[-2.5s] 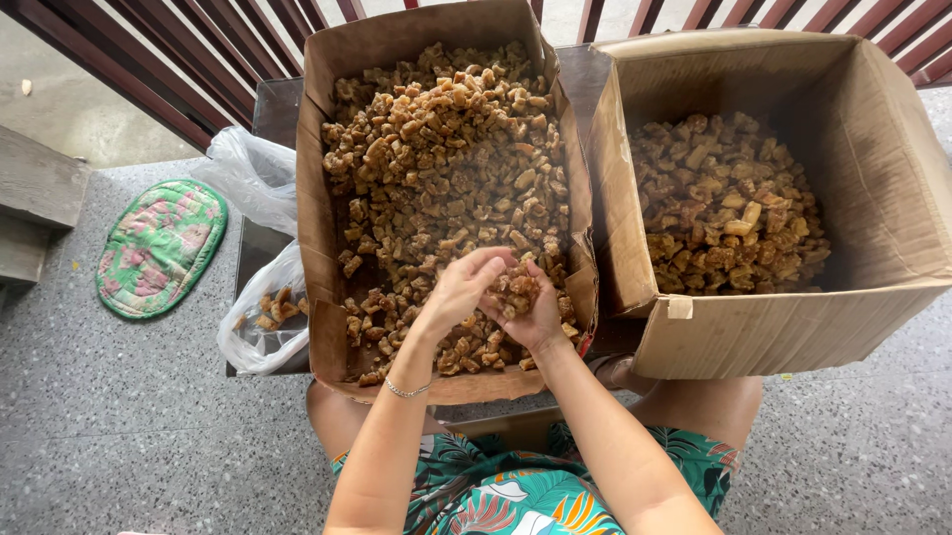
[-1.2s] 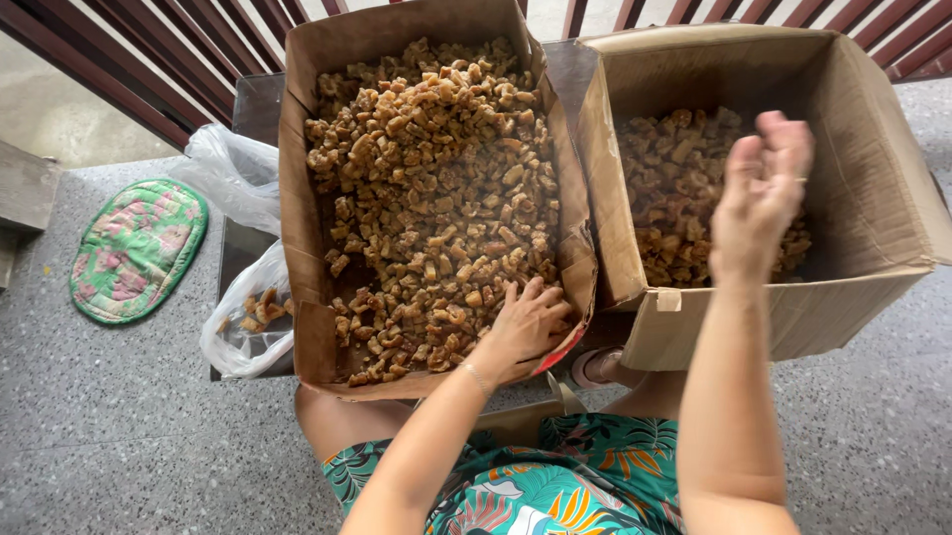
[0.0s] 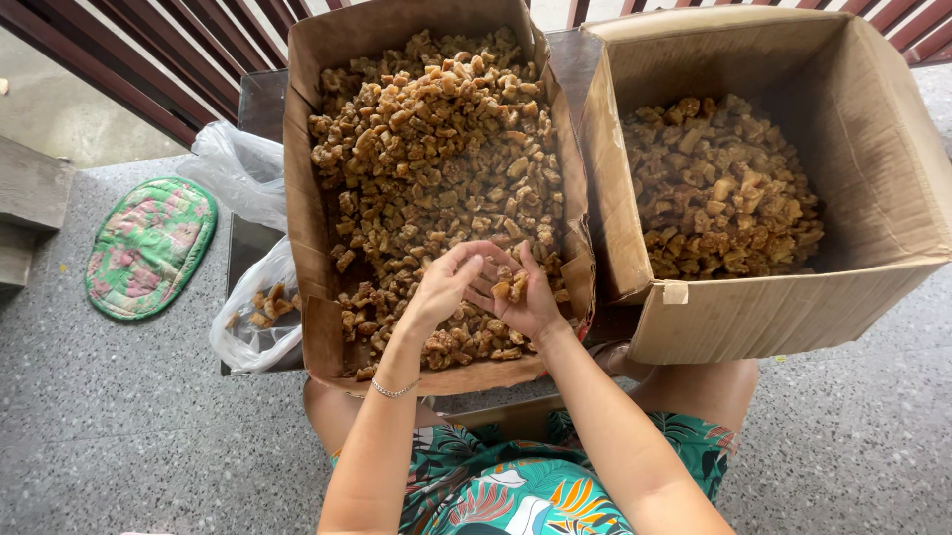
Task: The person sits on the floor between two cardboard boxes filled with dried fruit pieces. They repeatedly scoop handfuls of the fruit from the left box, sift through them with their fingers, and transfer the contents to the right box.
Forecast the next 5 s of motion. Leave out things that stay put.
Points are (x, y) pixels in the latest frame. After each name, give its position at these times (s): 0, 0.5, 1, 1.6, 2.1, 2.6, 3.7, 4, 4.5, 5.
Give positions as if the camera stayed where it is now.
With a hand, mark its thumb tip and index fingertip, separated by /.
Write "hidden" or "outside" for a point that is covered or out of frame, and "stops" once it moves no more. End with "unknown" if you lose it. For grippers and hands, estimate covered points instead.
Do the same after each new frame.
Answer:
handful of dried fruit pieces: (510, 287) (506, 276) (508, 274) (507, 286) (485, 289) (485, 295) (494, 286) (512, 282) (512, 280) (519, 274)
left hand: (481, 254)/(494, 244) (457, 248)/(464, 235) (461, 343)/(462, 306) (486, 289)/(491, 258) (464, 265)/(464, 258) (480, 270)/(470, 258) (458, 252)/(465, 250) (495, 279)/(499, 247) (493, 296)/(507, 231) (437, 315)/(427, 283)
right hand: (528, 241)/(485, 246) (544, 239)/(491, 240) (558, 237)/(498, 234) (533, 242)/(488, 244) (492, 267)/(475, 260) (490, 271)/(473, 273) (507, 267)/(483, 260) (530, 254)/(502, 251) (530, 249)/(499, 252) (538, 244)/(519, 240)

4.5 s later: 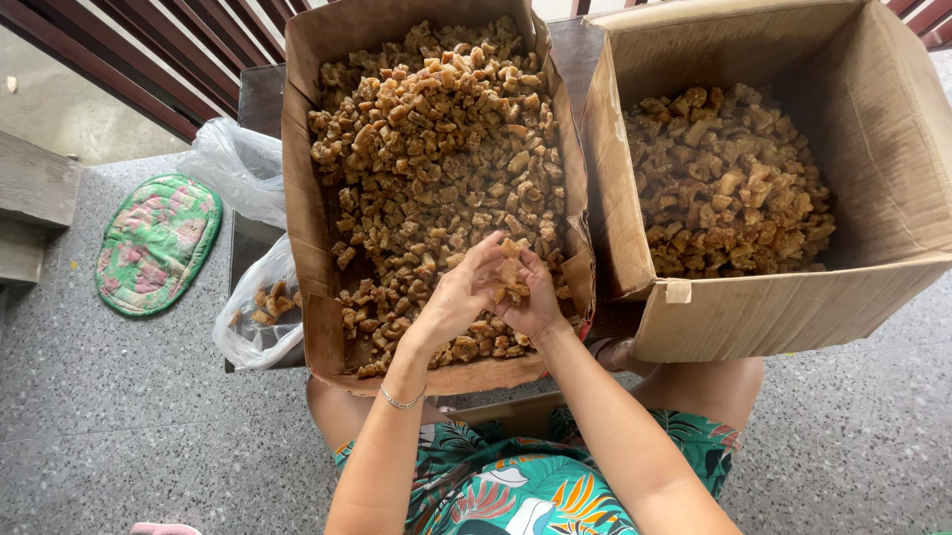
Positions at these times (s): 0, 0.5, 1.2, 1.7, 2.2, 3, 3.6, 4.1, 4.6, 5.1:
handful of dried fruit pieces: hidden hidden hidden hidden hidden hidden hidden hidden (487, 279) (540, 267)
left hand: (488, 295)/(500, 229) (433, 315)/(422, 283) (457, 354)/(463, 336) (491, 284)/(517, 259) (442, 300)/(444, 274) (420, 322)/(414, 300) (491, 348)/(473, 316) (440, 297)/(441, 276) (483, 243)/(494, 228) (502, 260)/(483, 217)
right hand: (525, 247)/(494, 251) (533, 242)/(514, 238) (524, 247)/(501, 236) (527, 243)/(493, 237) (533, 241)/(501, 235) (541, 232)/(510, 226) (736, 154)/(778, 119) (504, 238)/(492, 235) (516, 241)/(475, 250) (561, 243)/(539, 242)

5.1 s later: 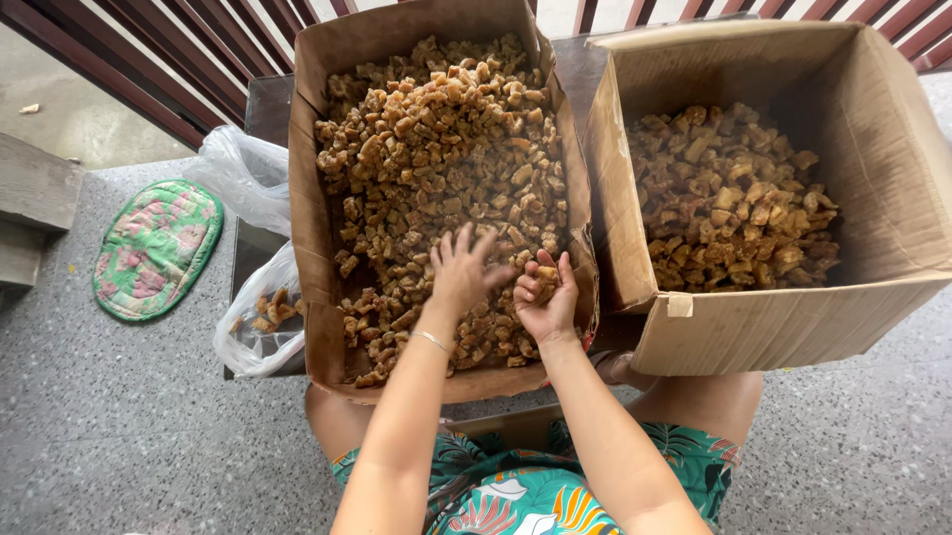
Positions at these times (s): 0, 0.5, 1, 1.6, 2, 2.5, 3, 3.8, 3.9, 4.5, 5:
handful of dried fruit pieces: (544, 279) (527, 278) (505, 288) (503, 288) (510, 283) (507, 281) (490, 282) (485, 296) (491, 297) (511, 292) (501, 289)
left hand: (507, 272)/(490, 229) (444, 330)/(441, 313) (494, 295)/(492, 264) (478, 264)/(482, 237) (494, 286)/(493, 271) (490, 290)/(490, 276) (472, 276)/(480, 278) (486, 285)/(485, 271) (489, 285)/(490, 270) (494, 305)/(499, 263) (467, 290)/(473, 262)
right hand: (566, 256)/(544, 254) (551, 253)/(525, 249) (526, 257)/(495, 258) (525, 258)/(493, 258) (539, 254)/(503, 252) (539, 254)/(509, 259) (511, 265)/(487, 270) (500, 272)/(483, 280) (501, 274)/(491, 279) (530, 262)/(514, 265) (508, 277)/(507, 263)

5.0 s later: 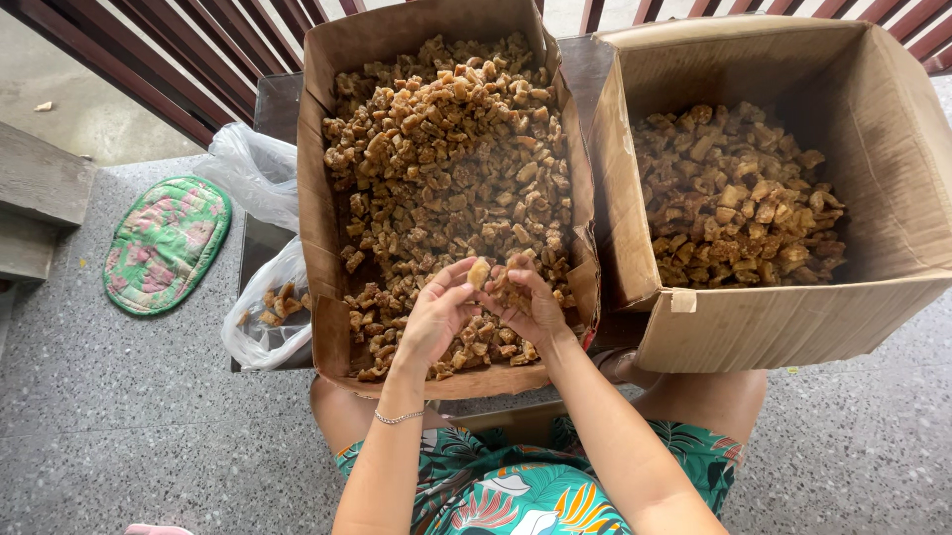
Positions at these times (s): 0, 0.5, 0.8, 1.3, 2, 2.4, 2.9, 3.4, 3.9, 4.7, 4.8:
handful of dried fruit pieces: (506, 284) (527, 275) (525, 278) (514, 283) (515, 278) (519, 275) (548, 245) (769, 203) hidden hidden hidden
left hand: (472, 284)/(478, 257) (467, 338)/(480, 308) (445, 354)/(443, 329) (494, 304)/(509, 268) (492, 244)/(500, 236) (474, 244)/(485, 233) (445, 307)/(445, 292) (567, 338)/(576, 292) (503, 338)/(501, 305) (498, 256)/(498, 260) (510, 247)/(507, 243)
right hand: (513, 272)/(511, 258) (549, 249)/(527, 246) (551, 250)/(529, 244) (544, 249)/(505, 248) (555, 251)/(504, 249) (563, 250)/(512, 249) (567, 219)/(554, 216) (824, 137)/(855, 113) (559, 205)/(560, 191) (536, 251)/(502, 251) (535, 250)/(495, 250)

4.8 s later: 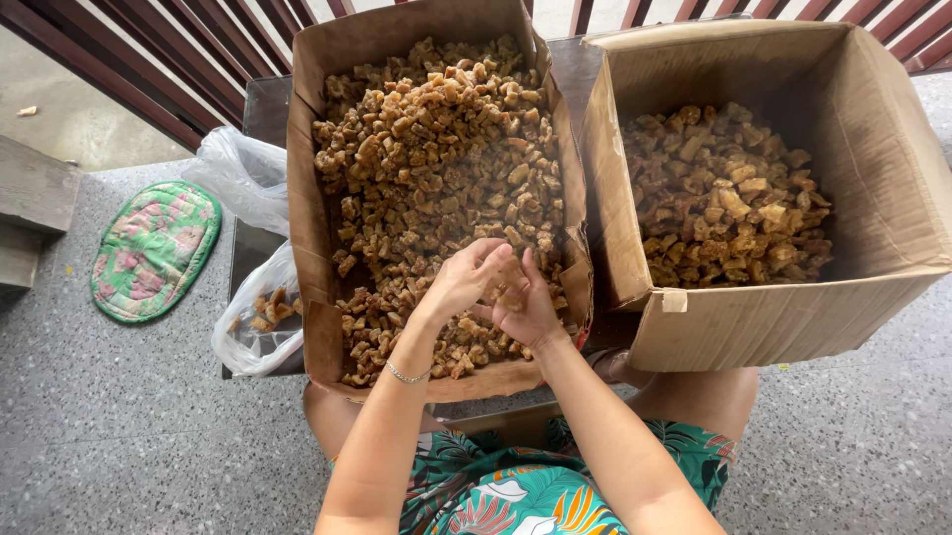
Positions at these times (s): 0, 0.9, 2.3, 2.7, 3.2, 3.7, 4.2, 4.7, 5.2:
left hand: (504, 248)/(500, 244) (469, 295)/(457, 257) (495, 286)/(484, 251) (480, 292)/(485, 282) (503, 318)/(522, 303) (477, 266)/(491, 252) (472, 295)/(488, 228) (433, 360)/(408, 334) (419, 372)/(410, 354)
right hand: (528, 251)/(488, 251) (522, 256)/(493, 252) (529, 257)/(490, 255) (532, 254)/(497, 251) (540, 254)/(493, 250) (529, 256)/(489, 262) (520, 259)/(485, 263) (522, 260)/(495, 259) (537, 255)/(510, 258)

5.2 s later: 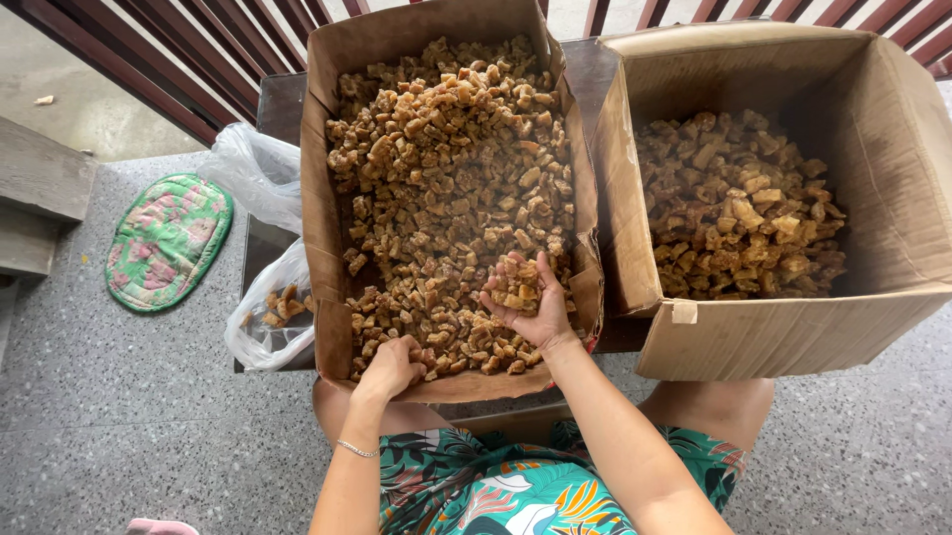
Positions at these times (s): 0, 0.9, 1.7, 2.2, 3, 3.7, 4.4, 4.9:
handful of dried fruit pieces: (516, 287) (518, 283) (804, 132) hidden hidden hidden hidden hidden
handful of dried fruit pieces: hidden hidden hidden hidden (496, 280) (521, 277) (517, 287) (517, 292)
left hand: (424, 368)/(415, 350) (464, 251)/(471, 239) (448, 297)/(447, 284) (507, 295)/(523, 275) (480, 279)/(478, 260) (447, 247)/(448, 241) (439, 299)/(436, 288) (514, 255)/(527, 244)
right hand: (542, 254)/(515, 256) (537, 251)/(513, 253) (923, 65)/(867, 112) (564, 218)/(562, 223) (517, 266)/(494, 262) (547, 253)/(513, 259) (529, 257)/(520, 247) (529, 258)/(499, 261)

